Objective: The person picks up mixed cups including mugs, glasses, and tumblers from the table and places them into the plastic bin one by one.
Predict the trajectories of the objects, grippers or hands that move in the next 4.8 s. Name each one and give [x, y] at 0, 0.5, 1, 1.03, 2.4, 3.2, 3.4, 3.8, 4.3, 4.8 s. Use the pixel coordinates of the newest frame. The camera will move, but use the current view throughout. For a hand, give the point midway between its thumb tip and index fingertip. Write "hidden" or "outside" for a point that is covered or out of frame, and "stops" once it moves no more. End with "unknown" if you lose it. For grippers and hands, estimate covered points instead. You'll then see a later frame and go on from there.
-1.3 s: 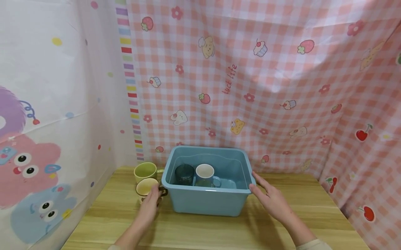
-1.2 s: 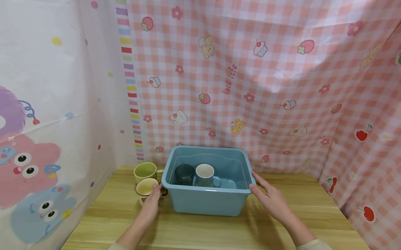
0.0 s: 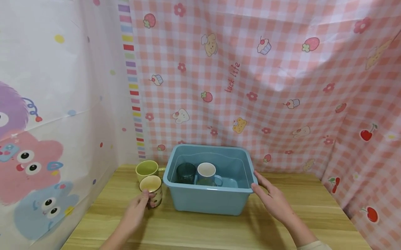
cream patterned mug with brown rim: [152, 191] [149, 197] [148, 197] [148, 197] [147, 198] [147, 198] [147, 198] [151, 198] [157, 204] [158, 206]
left hand: [153, 190] [142, 194] [139, 193] [138, 193] [138, 199] [139, 201] [139, 200] [142, 201] [147, 209] [150, 207]

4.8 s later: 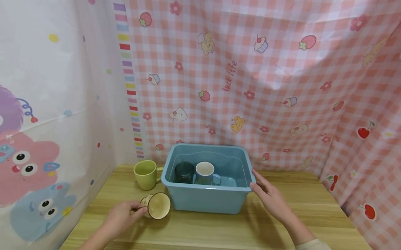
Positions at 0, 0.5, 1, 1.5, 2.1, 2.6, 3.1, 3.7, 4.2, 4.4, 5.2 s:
cream patterned mug with brown rim: [156, 206] [143, 195] [136, 167] [147, 157] [191, 148] [214, 155] [229, 166] [238, 176] [237, 179] [236, 180] [235, 184]
left hand: [148, 207] [133, 198] [127, 171] [137, 153] [179, 144] [204, 146] [218, 158] [223, 169] [222, 176] [221, 178] [220, 183]

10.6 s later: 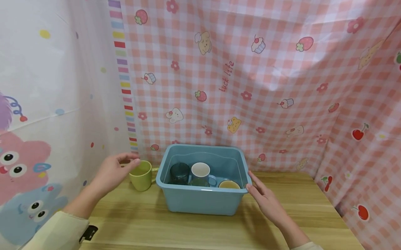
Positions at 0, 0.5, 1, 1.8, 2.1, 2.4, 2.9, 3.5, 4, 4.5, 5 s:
left hand: [144, 157] [137, 158] [131, 161] [144, 179] [152, 181] [157, 180] [157, 175] [159, 171] [161, 168] [158, 166] [156, 168]

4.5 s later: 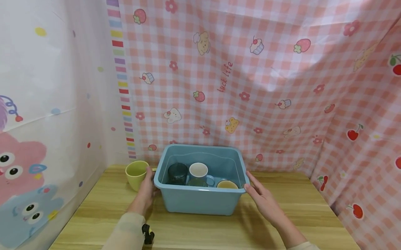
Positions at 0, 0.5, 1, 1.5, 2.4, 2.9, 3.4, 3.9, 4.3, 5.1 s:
light green mug: [138, 174] [139, 173] [140, 172] [140, 174] [144, 182] stops
left hand: [156, 166] [153, 169] [150, 174] [148, 176] [134, 184] [132, 181] [136, 180] stops

